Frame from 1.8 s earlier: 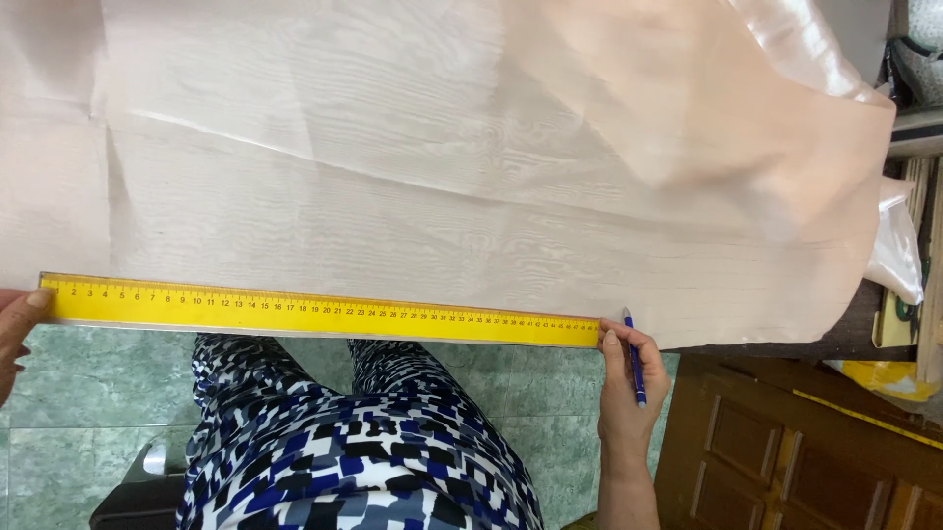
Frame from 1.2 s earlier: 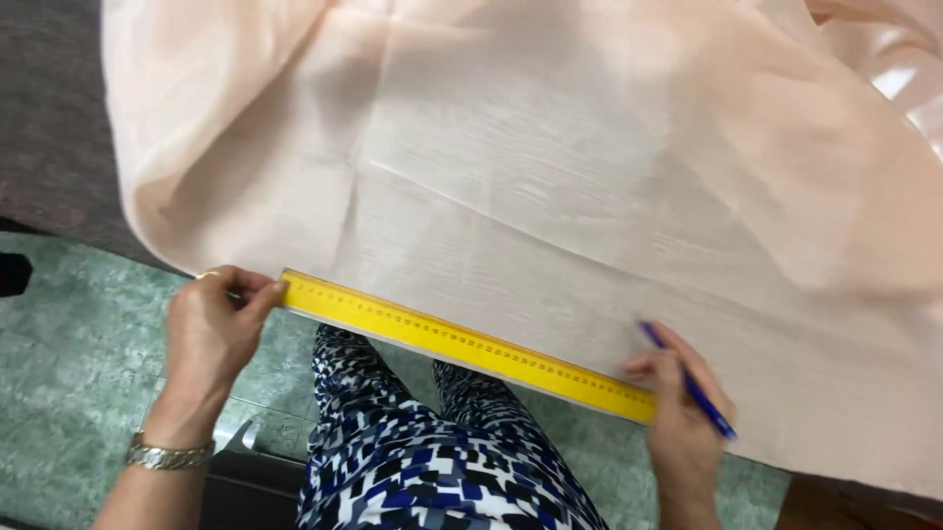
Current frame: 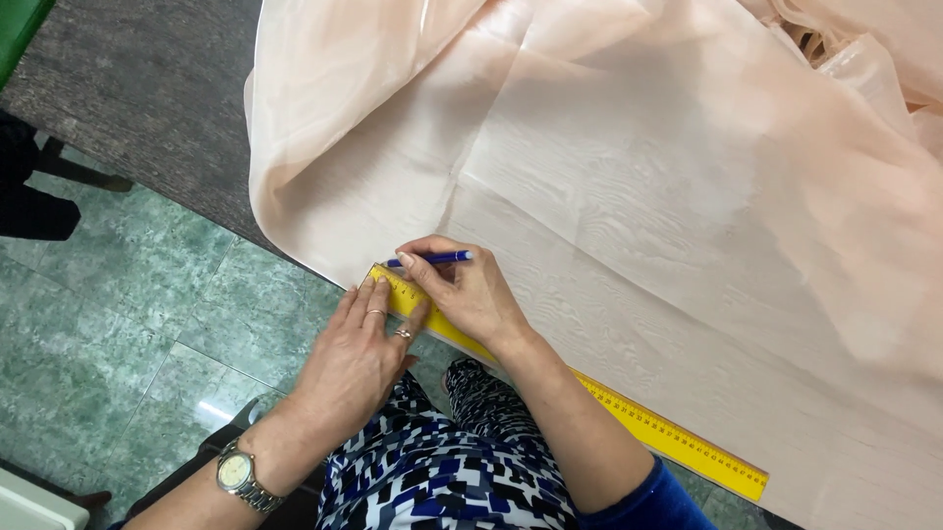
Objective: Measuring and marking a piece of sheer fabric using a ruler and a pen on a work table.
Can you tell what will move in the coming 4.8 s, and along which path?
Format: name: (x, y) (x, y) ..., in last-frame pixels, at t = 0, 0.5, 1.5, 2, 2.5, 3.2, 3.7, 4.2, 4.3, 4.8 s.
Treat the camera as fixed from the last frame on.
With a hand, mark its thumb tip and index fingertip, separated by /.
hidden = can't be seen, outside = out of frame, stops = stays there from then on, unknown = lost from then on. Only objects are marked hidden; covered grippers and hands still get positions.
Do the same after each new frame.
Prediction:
yellow ruler: (581, 389) (538, 377) (546, 376) (561, 386) (556, 380) (540, 371) stops
blue pen: (427, 259) (466, 276) (575, 337) (603, 348) (702, 396) (685, 396) (679, 392) (763, 436) (776, 443) (860, 502)
left hand: (416, 360)/(430, 298) (418, 368)/(442, 311) (442, 401)/(507, 350) (519, 431)/(557, 372) (506, 432)/(555, 371) (599, 433)/(630, 411) (592, 421)/(605, 406) (593, 426)/(655, 421) (591, 427)/(654, 421) (583, 447)/(638, 408)
right hand: (400, 259)/(394, 256) (440, 277)/(434, 274) (548, 335)/(536, 333) (579, 344)/(569, 347) (682, 389)/(665, 393) (665, 388)/(659, 394) (660, 383)/(655, 392) (745, 424)/(730, 432) (756, 431)/(739, 437) (848, 473)/(822, 488)

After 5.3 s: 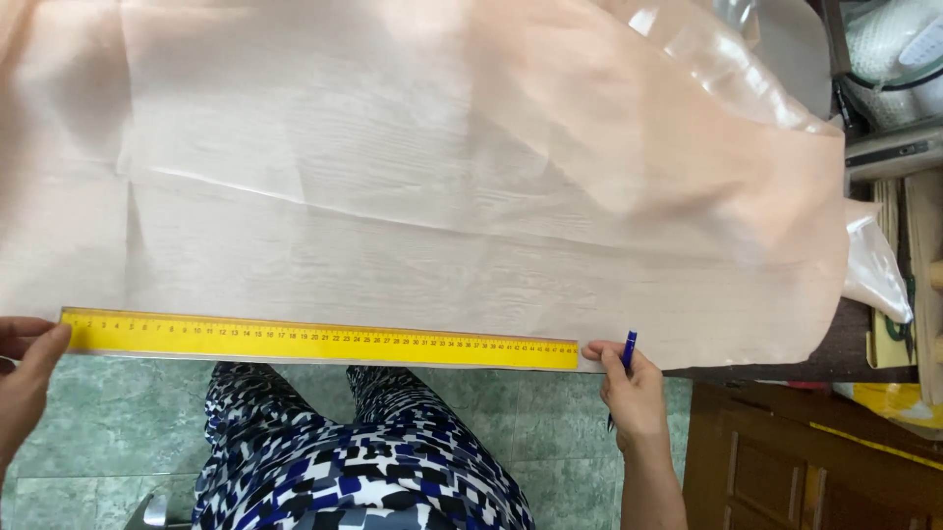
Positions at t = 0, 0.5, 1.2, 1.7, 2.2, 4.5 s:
yellow ruler: (339, 343) (372, 345) (379, 346) (393, 332) (388, 327) (336, 331)
blue pen: (623, 375) (626, 379) (637, 360) (664, 335) (652, 339) (626, 369)
left hand: (60, 326)/(49, 329) (76, 332)/(67, 335) (66, 324)/(66, 336) (79, 320)/(70, 329) (78, 299)/(78, 323) unknown
right hand: (607, 349)/(590, 346) (610, 347)/(593, 352) (613, 350)/(593, 352) (627, 326)/(608, 340) (624, 329)/(604, 338) (612, 335)/(595, 340)

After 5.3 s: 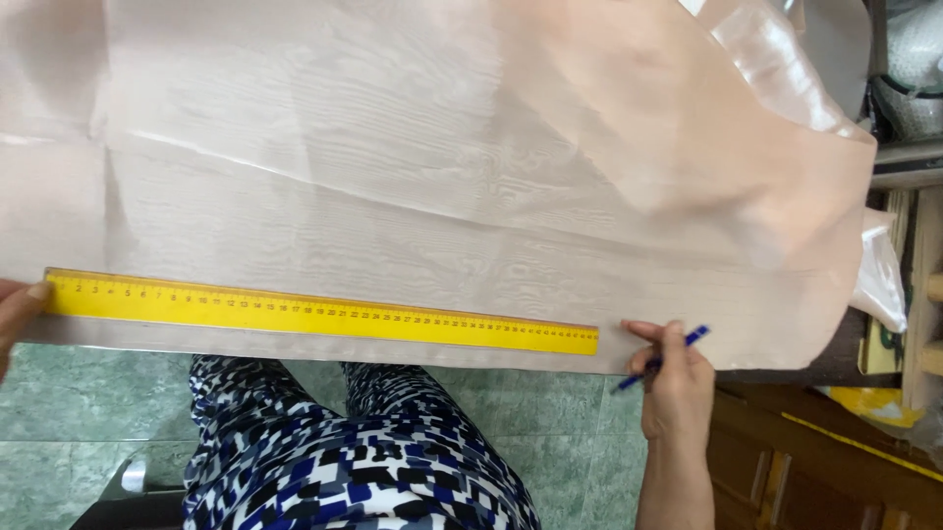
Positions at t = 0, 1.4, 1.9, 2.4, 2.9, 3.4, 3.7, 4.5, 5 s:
yellow ruler: (342, 318) (421, 311) (342, 314) (370, 312) (372, 310) (371, 306) (365, 308) stops
blue pen: (660, 359) (90, 239) (151, 243) (313, 267) (343, 269) (392, 274) (478, 282) (510, 293) (588, 301)
left hand: (48, 282)/(51, 299) (192, 352)/(219, 292) (183, 357)/(207, 300) (173, 358)/(198, 304) (249, 390)/(295, 310) (367, 356)/(389, 306) (352, 363)/(387, 306) (450, 353)/(482, 318) (455, 363)/(481, 318)
right hand: (675, 323)/(631, 327) (54, 247)/(64, 239) (126, 247)/(125, 247) (292, 270)/(290, 264) (324, 271)/(317, 264) (374, 272)/(371, 272) (465, 276)/(458, 278) (500, 287)/(490, 288) (582, 293)/(568, 293)

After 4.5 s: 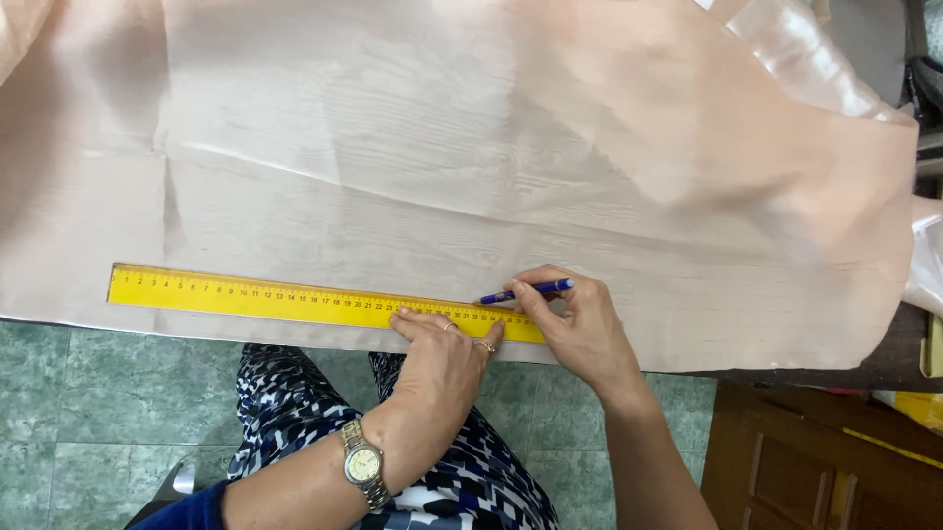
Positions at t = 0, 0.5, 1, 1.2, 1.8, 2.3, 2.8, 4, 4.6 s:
yellow ruler: (383, 312) (384, 312) (379, 313) (377, 313) (375, 313) (408, 318) (401, 314) (412, 293) (376, 293)
blue pen: (525, 291) (606, 299) (613, 305) (651, 310) (674, 373) (667, 375) (668, 376) (675, 355) (665, 357)
left hand: (469, 355)/(502, 321) (475, 364)/(500, 321) (501, 363)/(549, 329) (494, 367)/(549, 329) (326, 312)/(319, 301) (129, 295)/(119, 297) (123, 291)/(119, 297) (130, 263)/(130, 279) (117, 263)/(113, 277)
right hand: (513, 286)/(505, 288) (598, 291)/(586, 293) (603, 300)/(592, 300) (643, 301)/(628, 306) (670, 331)/(639, 334) (662, 337)/(638, 340) (665, 336)/(640, 340) (671, 313)/(649, 320) (660, 316)/(635, 318)

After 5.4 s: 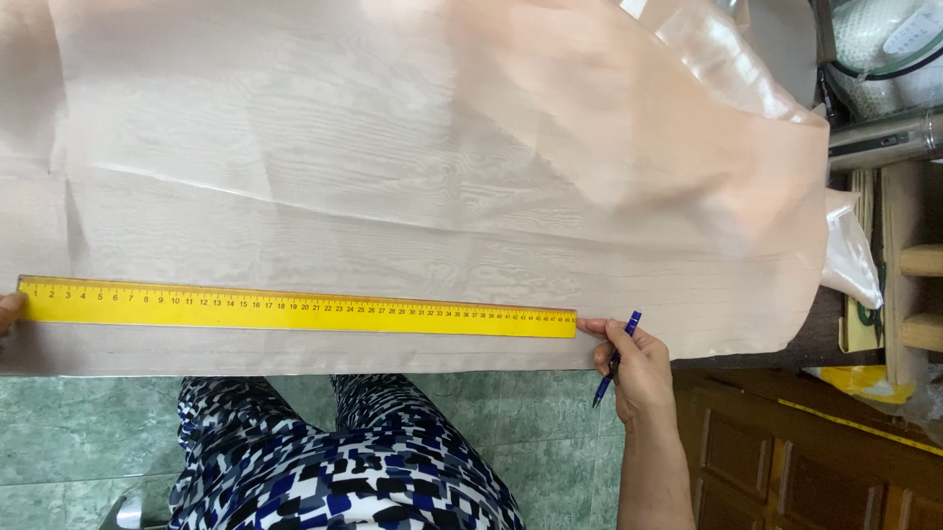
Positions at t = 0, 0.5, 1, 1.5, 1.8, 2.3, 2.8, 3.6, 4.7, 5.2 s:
yellow ruler: (324, 312) (323, 310) (323, 307) (335, 309) (335, 308) (336, 309) (336, 309) (354, 310) (361, 312) (362, 311)
blue pen: (616, 359) (615, 359) (616, 356) (617, 356) (616, 356) (616, 356) (617, 357) (617, 334) (581, 323) (582, 324)
right hand: (610, 322)/(590, 323) (608, 320)/(589, 320) (608, 317)/(584, 320) (608, 317)/(585, 321) (609, 318)/(586, 322) (608, 318)/(586, 322) (607, 319)/(587, 323) (597, 321)/(587, 317) (553, 309)/(563, 318) (553, 314)/(567, 315)

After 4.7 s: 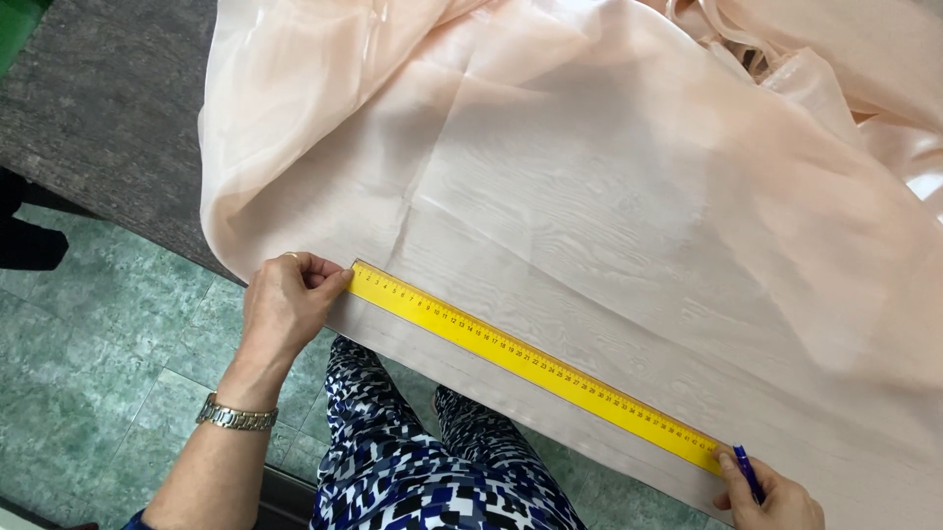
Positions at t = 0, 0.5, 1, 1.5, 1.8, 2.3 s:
yellow ruler: (548, 372) (549, 371) (559, 377) (575, 377) (568, 371) (592, 391)
blue pen: (750, 477) (750, 479) (681, 348) (411, 248) (402, 246) (444, 268)
left hand: (350, 273)/(343, 285) (350, 273)/(344, 285) (383, 302)/(383, 288) (392, 335)/(401, 292) (406, 347)/(419, 303) (402, 347)/(420, 304)
right hand: (722, 448)/(725, 462) (719, 452)/(730, 460) (704, 310)/(656, 312) (399, 244)/(395, 240) (382, 242)/(385, 238) (428, 264)/(426, 261)

